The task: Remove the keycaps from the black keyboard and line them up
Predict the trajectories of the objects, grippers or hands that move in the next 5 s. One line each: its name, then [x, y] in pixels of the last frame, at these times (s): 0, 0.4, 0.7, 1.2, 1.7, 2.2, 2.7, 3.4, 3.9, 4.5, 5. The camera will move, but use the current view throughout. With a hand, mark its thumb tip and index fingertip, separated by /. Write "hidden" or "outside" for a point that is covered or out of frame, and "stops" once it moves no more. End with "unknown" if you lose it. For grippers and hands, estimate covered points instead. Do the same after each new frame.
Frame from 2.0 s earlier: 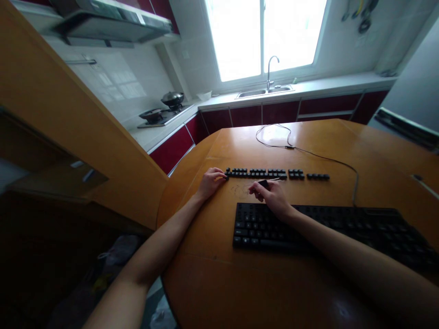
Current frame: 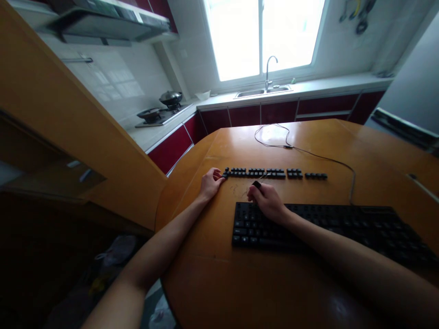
wire keycap puller with black handle: [257, 186] [246, 203] [244, 205] [247, 199] [246, 204] [254, 187] [255, 186] [257, 184] stops
black keycap: hidden hidden hidden hidden hidden [252, 206] [248, 196] [250, 194] [239, 185] [230, 177] [228, 177]
left hand: [225, 178]/[221, 173] [228, 178]/[228, 173] [246, 197]/[247, 197] [245, 201]/[247, 202] [250, 225]/[248, 216] [251, 219]/[251, 215] [249, 203]/[251, 198] [247, 197]/[252, 192] [248, 200]/[252, 194] [232, 181]/[231, 178] [229, 180]/[228, 175]
right hand: [249, 187]/[249, 198] [242, 209]/[252, 217] [243, 215]/[245, 216] [243, 205]/[245, 212] [243, 210]/[244, 214] [248, 192]/[253, 201] [249, 189]/[253, 195] [251, 186]/[252, 193] stops

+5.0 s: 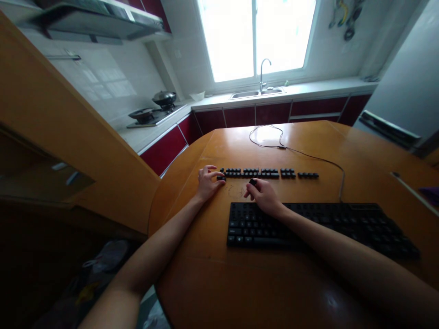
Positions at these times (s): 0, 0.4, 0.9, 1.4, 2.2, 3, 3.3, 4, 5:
wire keycap puller with black handle: [253, 182] [252, 183] [252, 182] [249, 193] [245, 200] [253, 186] [254, 184] stops
black keycap: hidden hidden hidden hidden hidden [248, 199] [247, 196] [234, 180] [228, 177]
left hand: [225, 181]/[223, 176] [223, 179]/[217, 165] [223, 179]/[216, 166] [239, 197]/[240, 196] [250, 225]/[249, 214] [248, 205]/[247, 199] [247, 201]/[248, 194] [236, 184]/[234, 180] [228, 180]/[225, 173]
right hand: [247, 185]/[247, 193] [246, 185]/[246, 194] [246, 185]/[246, 194] [245, 199]/[252, 205] [244, 207]/[241, 209] [249, 189]/[251, 196] [249, 187]/[250, 194] [251, 183]/[251, 192] [251, 184]/[251, 194]

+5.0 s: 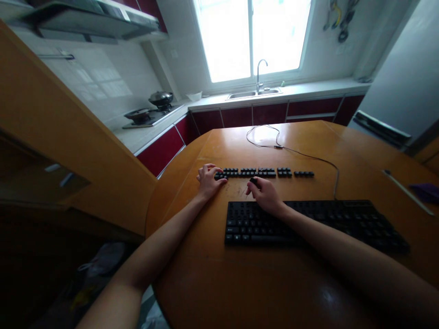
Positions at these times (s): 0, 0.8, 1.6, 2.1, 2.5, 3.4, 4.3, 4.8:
wire keycap puller with black handle: [254, 181] [254, 181] [252, 197] [253, 201] [257, 191] [260, 185] stops
black keycap: hidden hidden hidden hidden [253, 209] [257, 203] [232, 178] [230, 176]
left hand: [226, 180]/[222, 173] [226, 179]/[223, 172] [247, 202]/[251, 202] [254, 223]/[249, 214] [256, 216]/[252, 212] [254, 209]/[257, 204] [234, 182]/[231, 175] [232, 179]/[229, 173]
right hand: [248, 183]/[248, 193] [248, 185]/[249, 193] [249, 204]/[252, 210] [250, 208]/[252, 213] [252, 197]/[255, 206] [255, 189]/[258, 197] stops

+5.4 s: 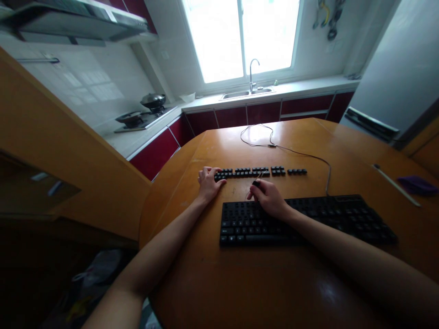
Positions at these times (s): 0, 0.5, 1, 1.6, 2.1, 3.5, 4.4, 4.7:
wire keycap puller with black handle: [256, 184] [251, 193] [247, 206] [247, 200] [252, 187] [258, 179] stops
black keycap: hidden hidden hidden hidden [251, 207] [231, 178] [228, 177] [227, 177]
left hand: [224, 180]/[221, 171] [225, 178]/[223, 171] [244, 204]/[245, 206] [248, 219]/[249, 213] [256, 216]/[255, 205] [232, 181]/[231, 177] [229, 180]/[227, 175] [228, 179]/[226, 174]
right hand: [250, 186]/[250, 196] [247, 197]/[253, 204] [247, 214]/[249, 217] [246, 206]/[247, 211] [248, 192]/[253, 199] [252, 181]/[254, 189] stops

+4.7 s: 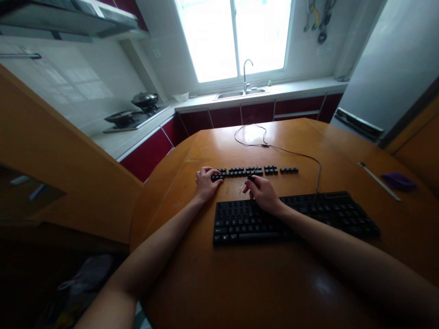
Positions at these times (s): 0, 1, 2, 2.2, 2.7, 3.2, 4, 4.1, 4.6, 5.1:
wire keycap puller with black handle: [251, 178] [249, 189] [251, 197] [252, 196] [256, 188] [258, 186] [261, 183] stops
black keycap: hidden hidden hidden hidden [251, 203] [252, 201] [226, 179] stops
left hand: [222, 180]/[220, 174] [244, 201]/[247, 203] [252, 218]/[251, 212] [252, 218]/[251, 212] [251, 208]/[250, 200] [249, 205]/[255, 198] [228, 181]/[227, 179] [228, 182]/[227, 179] [227, 180]/[225, 175] [225, 179]/[223, 173]
right hand: [246, 181]/[246, 189] [247, 195]/[252, 202] [248, 203]/[253, 210] [249, 202]/[254, 210] [252, 193]/[254, 200] [253, 190]/[256, 197] [255, 185]/[256, 192] stops

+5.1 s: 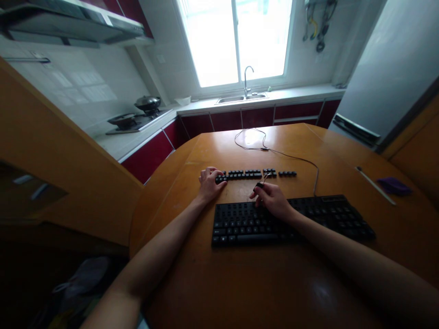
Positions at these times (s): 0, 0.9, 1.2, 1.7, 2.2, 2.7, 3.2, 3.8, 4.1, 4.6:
wire keycap puller with black handle: [260, 186] [253, 207] [255, 200] [257, 195] [259, 191] [260, 191] [262, 188] stops
black keycap: hidden hidden hidden hidden [252, 206] [253, 205] [234, 181] [228, 180] stops
left hand: [225, 182]/[223, 175] [256, 220]/[253, 215] [257, 218]/[254, 214] [257, 216]/[254, 214] [254, 211]/[254, 204] [252, 208]/[258, 203] [236, 184]/[235, 181] [230, 184]/[227, 174] stops
right hand: [254, 187]/[254, 195] [254, 214]/[254, 216] [254, 205]/[257, 211] [254, 200]/[259, 209] [256, 196]/[257, 203] [256, 195]/[260, 203] [256, 191]/[256, 201] stops

